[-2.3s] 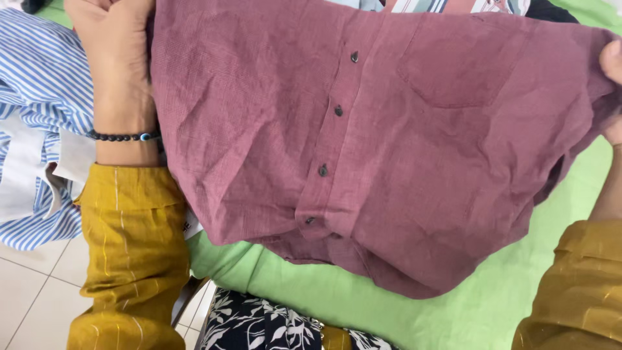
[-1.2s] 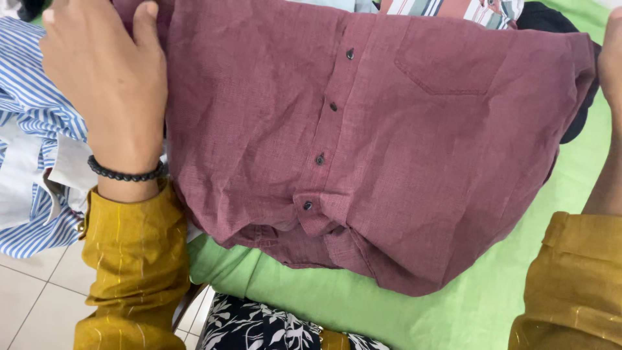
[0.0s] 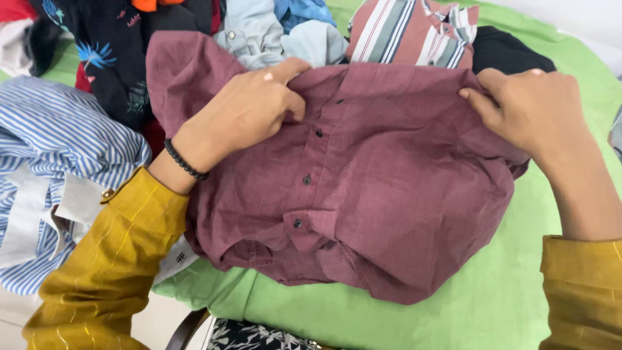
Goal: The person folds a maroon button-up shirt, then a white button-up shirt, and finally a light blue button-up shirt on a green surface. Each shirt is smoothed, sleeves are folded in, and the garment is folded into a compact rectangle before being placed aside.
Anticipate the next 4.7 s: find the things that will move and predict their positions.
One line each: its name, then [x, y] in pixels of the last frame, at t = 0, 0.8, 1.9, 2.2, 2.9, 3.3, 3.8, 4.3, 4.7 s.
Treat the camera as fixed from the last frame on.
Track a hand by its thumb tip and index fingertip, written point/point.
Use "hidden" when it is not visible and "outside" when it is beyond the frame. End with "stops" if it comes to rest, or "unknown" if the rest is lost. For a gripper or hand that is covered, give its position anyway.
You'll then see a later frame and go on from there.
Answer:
maroon button-up shirt: [355, 175] [361, 199] [480, 110] [496, 116] [424, 180] [410, 162] [454, 137] [485, 102] [383, 171]
left hand: [281, 113]/[294, 116] [432, 174]/[377, 139] unknown
right hand: [469, 95]/[495, 98] [429, 104]/[390, 72] [616, 64]/outside [589, 113]/[614, 101] [435, 163]/[465, 151] [445, 198]/[466, 169] [566, 155]/[575, 132] [549, 167]/[574, 132] [388, 308]/[369, 273]

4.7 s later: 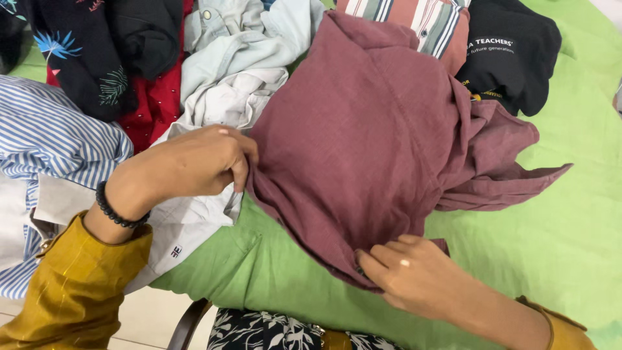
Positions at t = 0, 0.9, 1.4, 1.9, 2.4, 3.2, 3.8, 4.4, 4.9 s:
maroon button-up shirt: [374, 151] [354, 181] [346, 183] [344, 181] [352, 179] [353, 180] [364, 183] [367, 192] [377, 192]
left hand: [224, 185]/[240, 191] [329, 144]/[327, 108] [310, 110]/[289, 105] [308, 112]/[291, 104] [307, 111]/[294, 94] [310, 112]/[296, 88] [348, 132]/[358, 111] [346, 134]/[335, 123] [359, 194]/[380, 146]
right hand: [387, 289]/[366, 256] [374, 179]/[382, 131] [360, 131]/[360, 97] [358, 132]/[359, 100] [362, 144]/[365, 108] [357, 147]/[357, 115] [389, 127]/[414, 73] [377, 177]/[387, 153] [404, 164]/[408, 132]

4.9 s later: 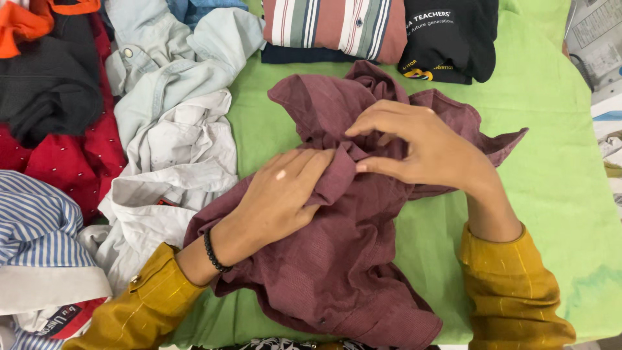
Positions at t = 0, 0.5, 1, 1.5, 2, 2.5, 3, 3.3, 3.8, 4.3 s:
maroon button-up shirt: [340, 199] [349, 195] [339, 200] [347, 178] [347, 144] [335, 171] [336, 178] [353, 170] [377, 168] [323, 176]
left hand: [324, 204]/[333, 152] [343, 231]/[372, 204] [298, 182]/[311, 142] [355, 242]/[371, 219] [302, 199]/[311, 183] [223, 198]/[230, 192] [326, 155]/[311, 133] [325, 181]/[304, 126] [350, 215]/[327, 135] [273, 220]/[262, 195]
right hand: [360, 166]/[357, 132] [330, 178]/[334, 121] [374, 176]/[366, 80] [376, 151]/[378, 117] [488, 221]/[450, 189] [391, 268]/[350, 226] [379, 115]/[405, 69] [479, 80]/[477, 68] [579, 60]/[591, 36] [327, 244]/[299, 210]

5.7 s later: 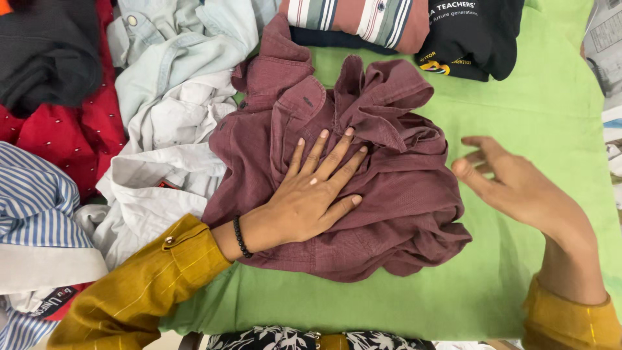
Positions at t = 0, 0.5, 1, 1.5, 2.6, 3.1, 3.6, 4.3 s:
maroon button-up shirt: [335, 175] [331, 173] [320, 152] [315, 159] [356, 89] [340, 121] [337, 114] [330, 126]
left hand: [357, 200]/[361, 147] [353, 232]/[367, 170] [336, 226]/[349, 186] [347, 175]/[373, 139] [305, 101]/[296, 108] [296, 121]/[309, 134] [294, 115]/[289, 137] [286, 116]/[292, 133]
right hand: [449, 170]/[461, 141] [418, 225]/[380, 143] [274, 201]/[272, 153] [311, 323]/[273, 257] [456, 19]/[406, 32] [391, 91]/[378, 98] [389, 44]/[369, 50] [363, 81]/[364, 86]

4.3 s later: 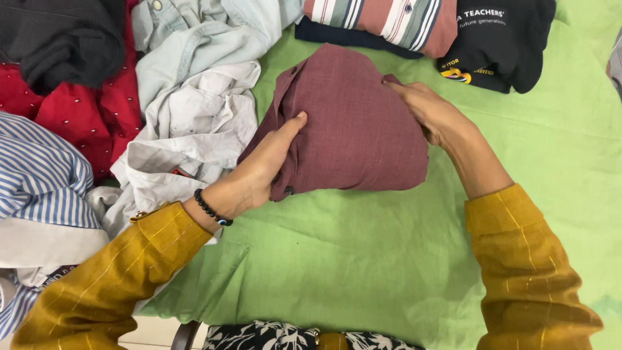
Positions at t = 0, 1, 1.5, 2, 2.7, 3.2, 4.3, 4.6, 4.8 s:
maroon button-up shirt: [345, 124] [344, 120] [345, 118] [346, 118] [343, 115] [340, 107] [347, 112] stops
left hand: [304, 110]/[306, 129] [355, 145]/[343, 91] [302, 169]/[266, 166] [308, 149]/[283, 137] [270, 70]/[281, 90] [306, 37]/[306, 46] [290, 104]/[273, 70] [404, 141]/[394, 83] [409, 156]/[399, 92]
right hand: [382, 82]/[382, 86] [375, 104]/[392, 71] [373, 104]/[402, 66] [374, 106]/[401, 69] [380, 104]/[402, 69] [377, 103]/[396, 69] [377, 108]/[394, 74] [395, 99]/[400, 69] [430, 70]/[426, 67]

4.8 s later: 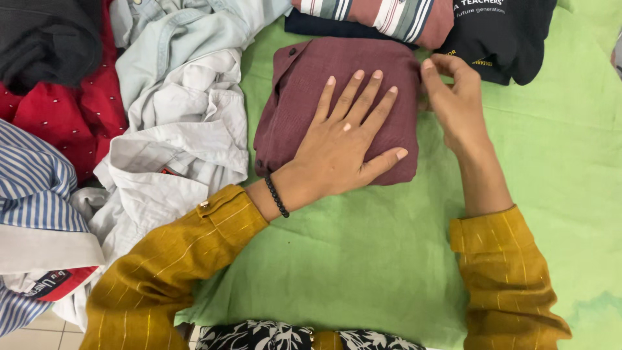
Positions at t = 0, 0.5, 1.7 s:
left hand: [402, 155]/[391, 89] [400, 159]/[389, 92] [383, 133]/[389, 98]
right hand: [423, 66]/[420, 62] [409, 50]/[405, 55] [434, 91]/[416, 133]

